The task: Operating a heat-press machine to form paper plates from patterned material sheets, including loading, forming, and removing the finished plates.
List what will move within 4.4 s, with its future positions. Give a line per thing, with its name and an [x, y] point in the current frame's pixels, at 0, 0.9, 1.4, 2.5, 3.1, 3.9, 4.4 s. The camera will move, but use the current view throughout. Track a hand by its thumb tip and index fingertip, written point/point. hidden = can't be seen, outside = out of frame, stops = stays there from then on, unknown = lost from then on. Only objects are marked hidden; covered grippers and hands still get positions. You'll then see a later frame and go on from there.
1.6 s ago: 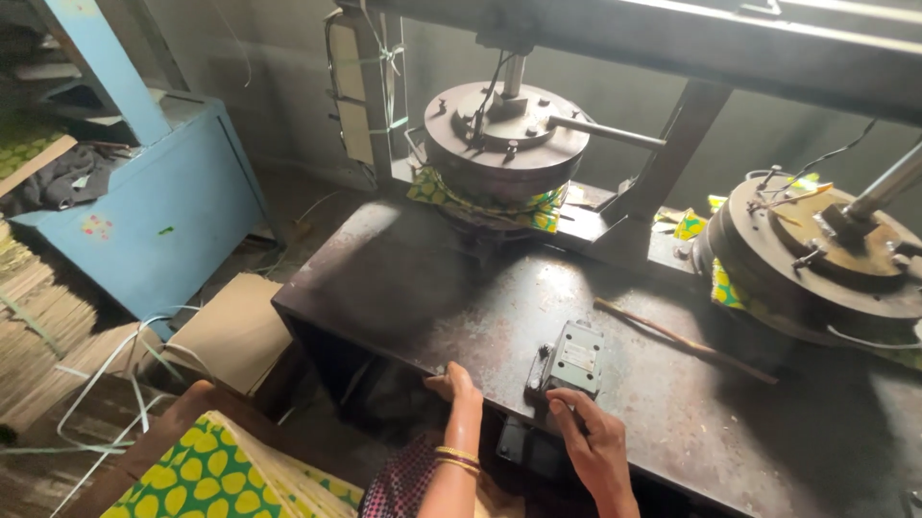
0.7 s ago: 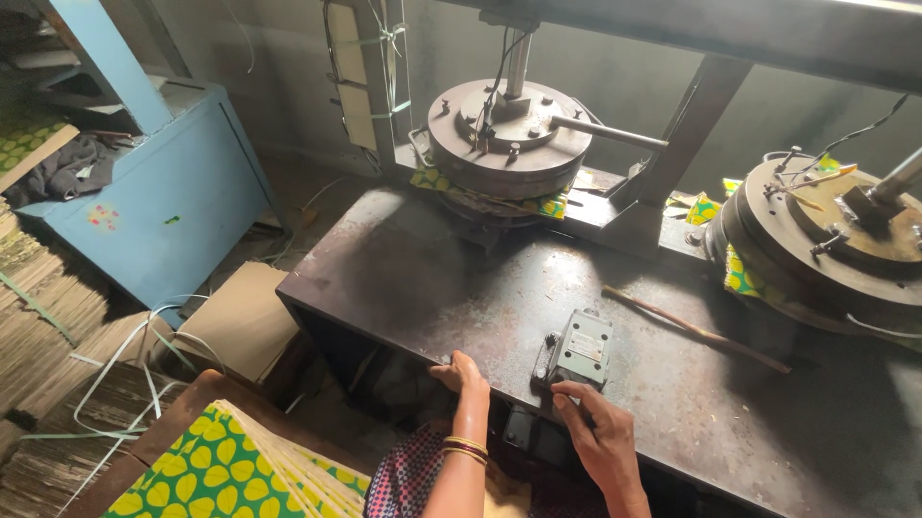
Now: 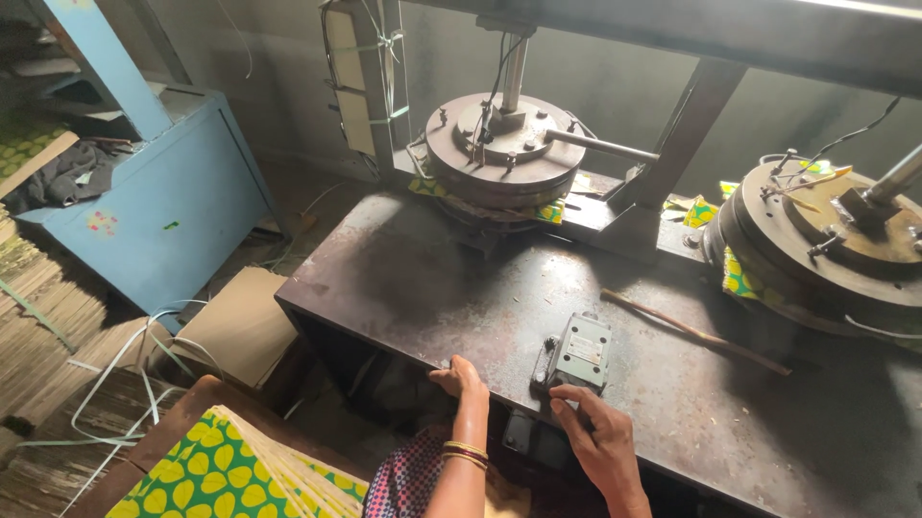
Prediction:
hydraulic valve control lever: [563, 407] [593, 359] [605, 347] [607, 347] [606, 347] [570, 391] [566, 389]
left hand: [456, 359]/[445, 367] [447, 338]/[439, 362] [447, 337]/[439, 366] stops
right hand: [556, 405]/[555, 391] [584, 335]/[585, 328] [590, 307]/[594, 305] [585, 308]/[593, 309] [584, 311]/[593, 312] [565, 371]/[554, 373] [560, 381]/[553, 376]

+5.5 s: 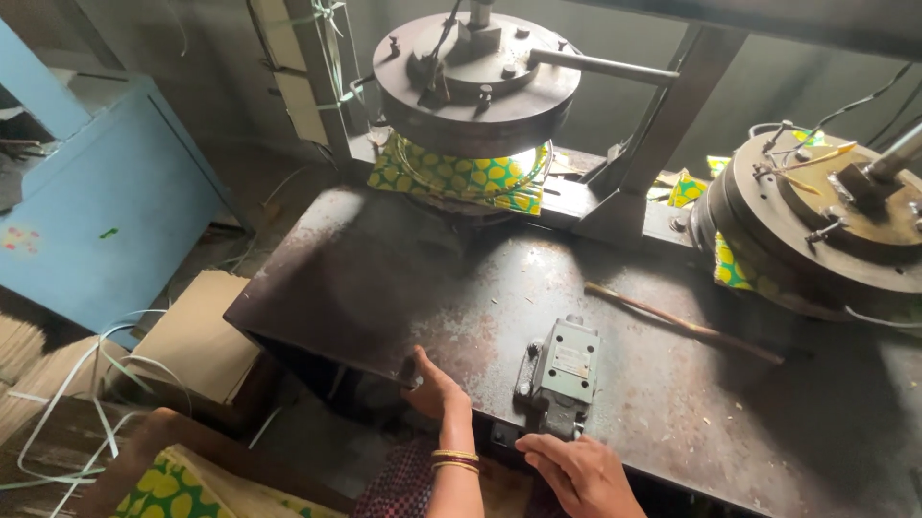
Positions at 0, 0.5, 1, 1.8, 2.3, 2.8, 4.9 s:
right hand: [530, 458]/[521, 439] [528, 458]/[522, 440] [527, 459]/[520, 439] [525, 461]/[521, 439] [525, 465]/[521, 440] [529, 459]/[527, 432] outside

